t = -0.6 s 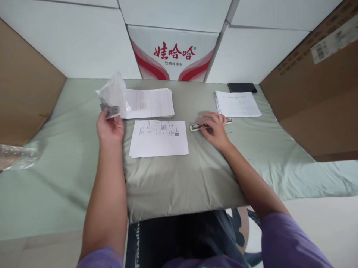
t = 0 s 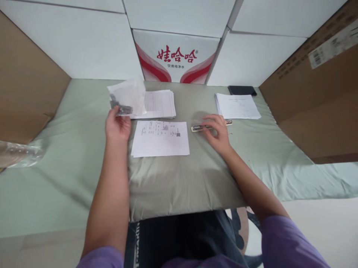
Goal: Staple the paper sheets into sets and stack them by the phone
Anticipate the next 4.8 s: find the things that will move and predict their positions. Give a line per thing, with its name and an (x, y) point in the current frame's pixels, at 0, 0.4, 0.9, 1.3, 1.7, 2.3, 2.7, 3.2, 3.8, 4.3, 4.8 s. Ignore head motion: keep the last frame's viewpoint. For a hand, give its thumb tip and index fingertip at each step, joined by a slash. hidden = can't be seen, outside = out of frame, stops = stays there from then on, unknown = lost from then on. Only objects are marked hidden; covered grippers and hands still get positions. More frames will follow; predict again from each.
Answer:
clear plastic bag of staples: (128, 99) (171, 118) (177, 120) (175, 121) (178, 122) (178, 119) (173, 114) (174, 123) stops
left hand: (119, 106)/(117, 106) (155, 117)/(146, 117) (163, 119)/(153, 120) (164, 119)/(153, 120) (167, 121)/(157, 122) (164, 120)/(153, 119) (166, 121)/(149, 116) (162, 120)/(153, 121) stops
right hand: (203, 127)/(199, 127) (200, 131)/(194, 130) (199, 132)/(194, 131) (195, 134)/(191, 133) (197, 131)/(194, 132) (198, 133)/(191, 128) (197, 134)/(189, 127) (191, 142)/(182, 135) (180, 142)/(181, 136) (178, 143)/(185, 139) (179, 141)/(183, 140)

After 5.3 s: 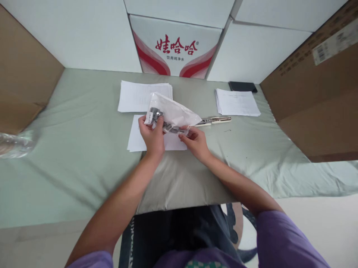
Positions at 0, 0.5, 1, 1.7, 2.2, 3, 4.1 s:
clear plastic bag of staples: (172, 115) (171, 116) (176, 117) (177, 117) (178, 118) (174, 115) (167, 127)
small strip of staples: hidden hidden hidden (195, 133) (197, 142) (199, 156) (199, 156)
right hand: (178, 134)/(179, 129) (183, 135)/(184, 132) (195, 131)/(191, 130) (194, 137)/(195, 133) (197, 135)/(199, 131) (191, 125)/(188, 130) (173, 110)/(173, 114)

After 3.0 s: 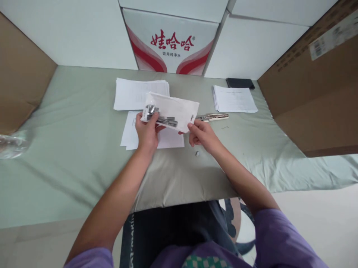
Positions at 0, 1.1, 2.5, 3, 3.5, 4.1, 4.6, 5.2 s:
clear plastic bag of staples: (171, 112) (165, 124) (119, 105) (105, 95) (89, 85) stops
cream stapler: (209, 117) (209, 117) (209, 117) (209, 117) (209, 117) (209, 117) (209, 117) (201, 115)
left hand: (157, 110)/(148, 114) (153, 111)/(149, 118) (100, 74)/(103, 88) unknown
right hand: (188, 122)/(185, 128) (169, 107)/(169, 111) (173, 95)/(171, 94) (200, 91)/(197, 96) (201, 153)/(196, 156) (201, 117)/(198, 119) (201, 118)/(197, 121) (206, 116)/(202, 116)

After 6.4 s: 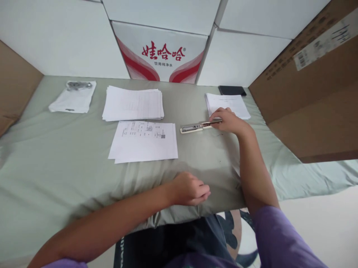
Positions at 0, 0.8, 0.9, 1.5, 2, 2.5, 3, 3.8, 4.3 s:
cream stapler: (199, 126) (200, 125) (201, 124) (194, 126) (187, 127) (188, 127) (187, 127) (189, 127) (207, 129)
printed paper set with QR code: (144, 141) (144, 141) (144, 141) (144, 141) (144, 141) (144, 141) (147, 142) (153, 141) (163, 136)
left hand: (208, 193)/(199, 193) (205, 179)/(196, 182) (193, 153)/(192, 154) (183, 129)/(183, 128) (180, 130)/(181, 125) (176, 123)/(176, 120) (142, 135)/(135, 119) (140, 137)/(126, 128) (144, 131)/(136, 124)
right hand: (214, 125)/(210, 124) (220, 129)/(217, 126) (220, 128)/(218, 124) (199, 122)/(196, 118) (188, 129)/(181, 122) (186, 130)/(181, 123) (186, 128)/(182, 122) (190, 130)/(185, 124) (193, 135)/(186, 132)

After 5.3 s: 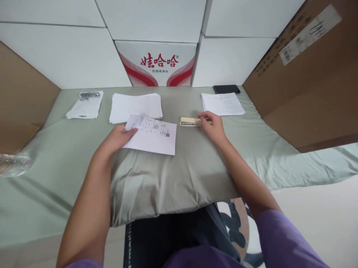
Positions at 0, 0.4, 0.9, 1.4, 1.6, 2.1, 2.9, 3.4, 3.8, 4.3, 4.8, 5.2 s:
cream stapler: (191, 121) (187, 121) (187, 120) (187, 120) (189, 122) (184, 121) (183, 122) (183, 121) (192, 123) stops
printed paper set with QR code: (151, 135) (159, 133) (157, 135) (158, 134) (161, 135) (162, 135) (163, 136) (163, 135) (157, 134) (144, 116) (221, 88) (228, 96)
left hand: (137, 129)/(137, 132) (147, 130)/(147, 131) (146, 132)/(145, 131) (146, 130)/(145, 132) (148, 131)/(148, 133) (148, 131)/(147, 134) (148, 131)/(148, 135) (148, 131)/(149, 133) (143, 129)/(143, 131) (128, 118)/(127, 115) (137, 123)/(139, 123) (140, 125)/(142, 126)
right hand: (202, 118)/(197, 118) (188, 114)/(188, 120) (189, 113)/(193, 121) (191, 111)/(192, 116) (190, 107)/(189, 110) (184, 110)/(182, 113) (184, 115)/(179, 111) (182, 113)/(179, 109) (184, 111)/(181, 109) (169, 110)/(168, 114) (236, 93)/(233, 99) (245, 96)/(245, 99)

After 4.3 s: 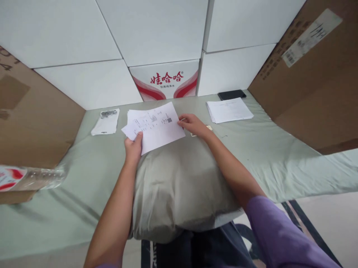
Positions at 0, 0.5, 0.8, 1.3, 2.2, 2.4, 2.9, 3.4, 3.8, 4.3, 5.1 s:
printed paper set with QR code: (156, 129) (226, 97) (234, 102) (233, 105) (231, 112) stops
thick stack of white paper sheets: (136, 115) (136, 115) (136, 115) (136, 115) (136, 115) (136, 115) (148, 121) stops
left hand: (142, 132)/(140, 128) (150, 136)/(152, 135) (153, 137)/(154, 137) (153, 137)/(154, 137) (155, 136)/(156, 133) (163, 132)/(162, 122) (160, 129)/(161, 126) (161, 127)/(160, 128) (157, 126)/(158, 127) (143, 130)/(132, 130) (144, 129)/(132, 125)
right hand: (178, 122)/(177, 125) (241, 99)/(239, 105) (251, 100)/(252, 103) unknown

